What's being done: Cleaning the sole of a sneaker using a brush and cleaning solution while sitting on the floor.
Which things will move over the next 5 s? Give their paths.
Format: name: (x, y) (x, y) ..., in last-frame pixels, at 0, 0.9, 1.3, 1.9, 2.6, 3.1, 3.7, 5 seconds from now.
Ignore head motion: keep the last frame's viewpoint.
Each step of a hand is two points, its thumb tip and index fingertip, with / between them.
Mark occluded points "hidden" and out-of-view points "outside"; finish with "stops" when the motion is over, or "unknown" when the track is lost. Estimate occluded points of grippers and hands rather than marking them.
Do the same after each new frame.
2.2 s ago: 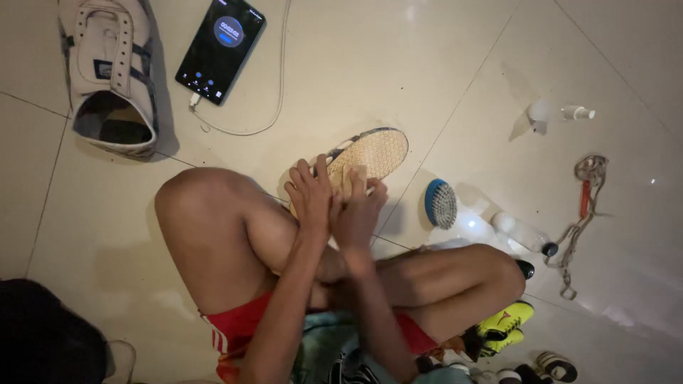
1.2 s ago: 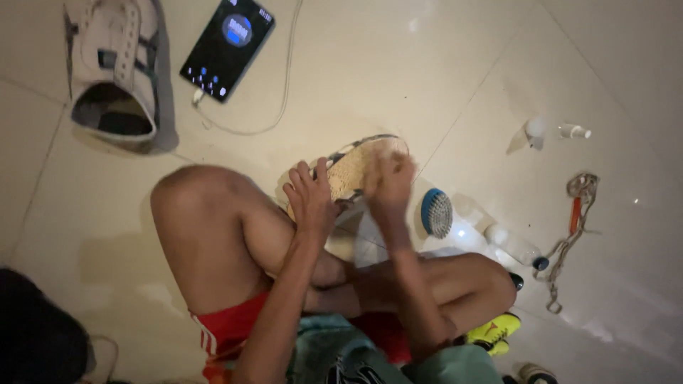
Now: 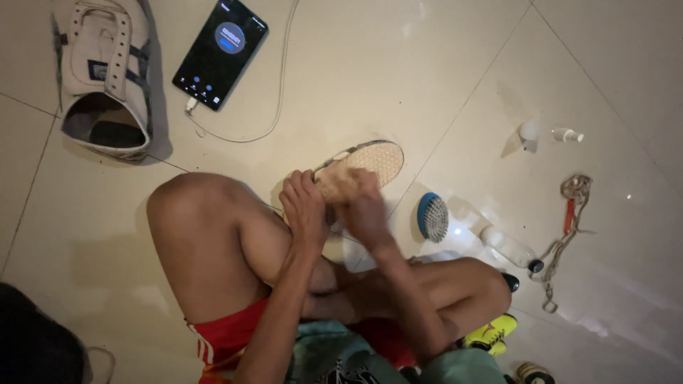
wooden shoe brush: (344, 183) (325, 181) (352, 159) (348, 182) (352, 190) (332, 195) (337, 195) (378, 192)
left hand: (312, 186)/(309, 175) (311, 186)/(299, 184) (341, 199)/(301, 178) (310, 179)/(300, 181) (335, 206)/(301, 183) (302, 182)/(298, 186) (311, 187)/(300, 182) (346, 210)/(303, 182)
right hand: (331, 197)/(332, 177) (315, 190)/(314, 175) (340, 148)/(350, 171) (336, 188)/(338, 167) (344, 201)/(349, 186) (322, 207)/(328, 196) (333, 214)/(334, 191) (380, 204)/(374, 188)

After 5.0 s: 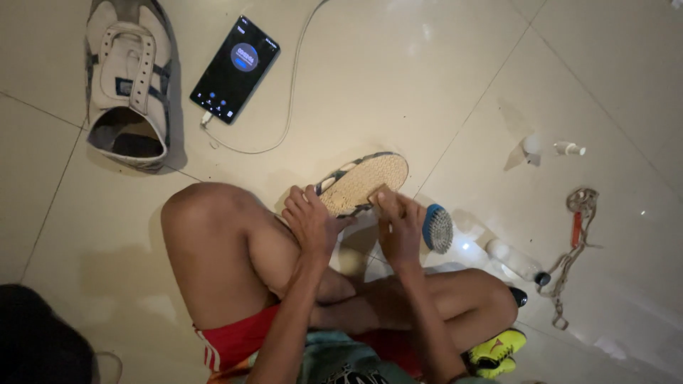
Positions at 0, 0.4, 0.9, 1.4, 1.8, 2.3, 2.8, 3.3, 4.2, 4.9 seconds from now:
wooden shoe brush: (384, 199) (361, 172) (351, 166) (374, 178) (385, 199) (364, 184) (351, 160) (369, 173) (362, 191) (345, 198)
left hand: (353, 218)/(311, 189) (329, 216)/(312, 190) (336, 201)/(318, 190) (363, 223)/(313, 190) (365, 220)/(314, 190) (326, 215)/(312, 189) (336, 214)/(315, 191) (319, 202)/(313, 188) (331, 197)/(310, 191) (311, 194)/(310, 192)
right hand: (386, 211)/(380, 195) (353, 186)/(351, 171) (340, 178)/(340, 164) (365, 189)/(365, 177) (373, 209)/(376, 197) (354, 191)/(353, 180) (340, 169)/(344, 155) (360, 173)/(368, 163) (357, 197)/(356, 187) (334, 204)/(332, 199)

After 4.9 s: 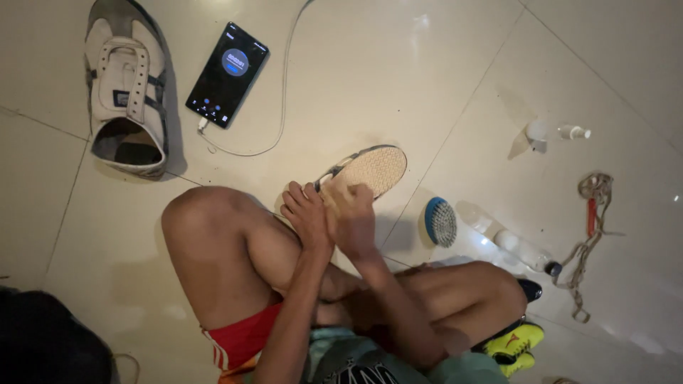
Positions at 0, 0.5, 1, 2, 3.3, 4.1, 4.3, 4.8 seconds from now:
wooden shoe brush: (340, 194) (352, 186) (347, 177) (402, 149) (412, 154) (399, 177) (376, 204) (386, 201)
left hand: (309, 192)/(308, 191) (311, 187)/(307, 189) (317, 191)/(309, 189) (361, 218)/(312, 188) (364, 218)/(311, 189) (366, 214)/(313, 188) (331, 198)/(307, 189) (367, 211)/(311, 187)
right hand: (329, 200)/(328, 196) (338, 189)/(339, 174) (340, 189)/(342, 175) (387, 154)/(397, 139) (400, 151)/(417, 144) (388, 170)/(412, 168) (367, 201)/(389, 190) (378, 198)/(391, 198)

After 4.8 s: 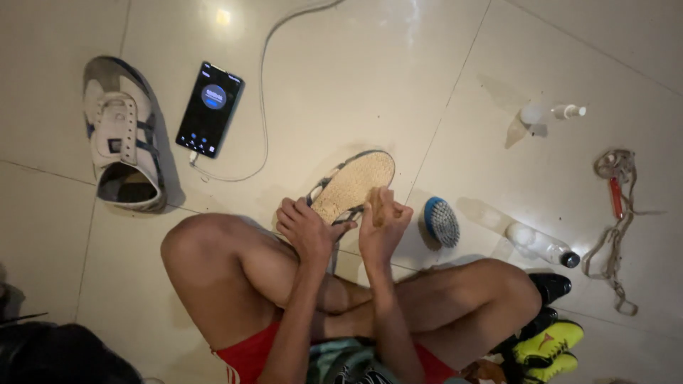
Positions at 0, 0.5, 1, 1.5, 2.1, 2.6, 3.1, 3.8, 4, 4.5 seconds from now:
wooden shoe brush: (377, 206) (397, 191) (396, 160) (375, 208) (357, 213) (383, 178) (358, 212) (382, 202) (358, 220) (365, 213)
left hand: (360, 218)/(303, 202) (359, 226)/(305, 202) (361, 227)/(304, 200) (359, 223)/(304, 202) (320, 207)/(301, 203) (361, 228)/(305, 202) (324, 229)/(307, 203) (346, 236)/(301, 198) (334, 227)/(299, 193) (342, 235)/(298, 193)
right hand: (370, 204)/(381, 203) (387, 191)/(402, 175) (389, 162)/(410, 157) (362, 208)/(378, 194) (345, 215)/(361, 199) (370, 181)/(386, 163) (346, 217)/(349, 202) (367, 205)/(382, 186) (351, 223)/(359, 204) (354, 218)/(362, 198)

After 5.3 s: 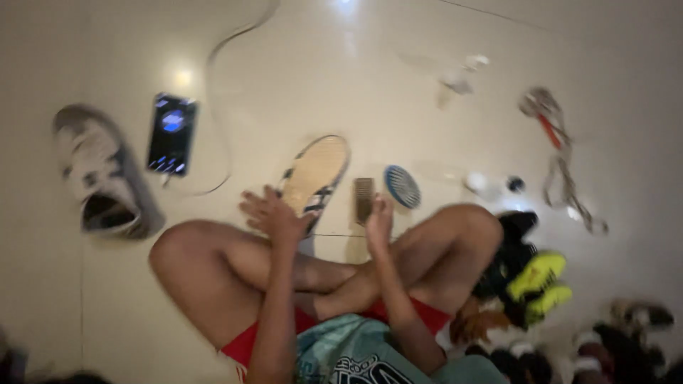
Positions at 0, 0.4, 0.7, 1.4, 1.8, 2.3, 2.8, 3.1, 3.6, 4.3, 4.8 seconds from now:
white sneaker with tan sole: (311, 180) (262, 169) (240, 166) (306, 188) (306, 188) (306, 188) (306, 188) (306, 188) (309, 176) (300, 183) (311, 164)
orange-brown cloth: (480, 323) (480, 323) (483, 244) (457, 287) (343, 327) (360, 337) (376, 294) (390, 279) (357, 178) (317, 160) (336, 114)
left hand: (315, 216)/(263, 187) (278, 208)/(225, 190) (262, 206)/(206, 195) (339, 253)/(314, 231) (331, 331)/(326, 300) (359, 343)/(361, 311) (379, 330)/(386, 327) (392, 326)/(393, 306) (311, 208)/(275, 185) (306, 211)/(276, 184) (314, 207)/(277, 184)
right hand: (379, 196)/(383, 196) (429, 236)/(461, 233) (460, 238)/(481, 240) (486, 284)/(475, 269) (364, 317)/(360, 297) (362, 340)/(352, 330) (392, 280)/(384, 258) (377, 271)/(385, 245) (322, 187)/(356, 149) (304, 151)/(334, 130) (343, 110)/(357, 98)

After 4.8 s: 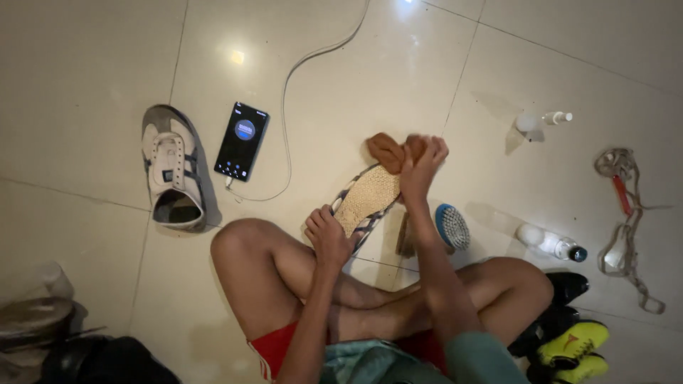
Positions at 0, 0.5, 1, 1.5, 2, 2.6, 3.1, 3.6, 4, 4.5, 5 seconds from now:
white sneaker with tan sole: (365, 196) (290, 171) (279, 189) (282, 183) (350, 184) (341, 190) (336, 192) (334, 194) (335, 193) (348, 190) (342, 188)
orange-brown cloth: (400, 153) (384, 183) (394, 130) (340, 175) (455, 113) (374, 170) (351, 175) (355, 174) (368, 165) (343, 180) (368, 151)
left hand: (360, 237)/(329, 209) (323, 212)/(270, 204) (317, 228)/(271, 214) (328, 222)/(282, 208) (337, 215)/(310, 183) (348, 213)/(317, 186) (347, 211)/(315, 185) (344, 210)/(313, 191) (350, 210)/(315, 193) (337, 204)/(311, 197) (351, 212)/(313, 194)
right hand: (406, 146)/(424, 137) (382, 201)/(394, 179) (397, 123)/(433, 112) (326, 196)/(321, 191) (439, 119)/(440, 107) (358, 173)/(355, 156) (330, 191)/(316, 184) (332, 184)/(328, 178) (342, 177)/(340, 173) (312, 193)/(317, 189) (359, 151)/(362, 150)

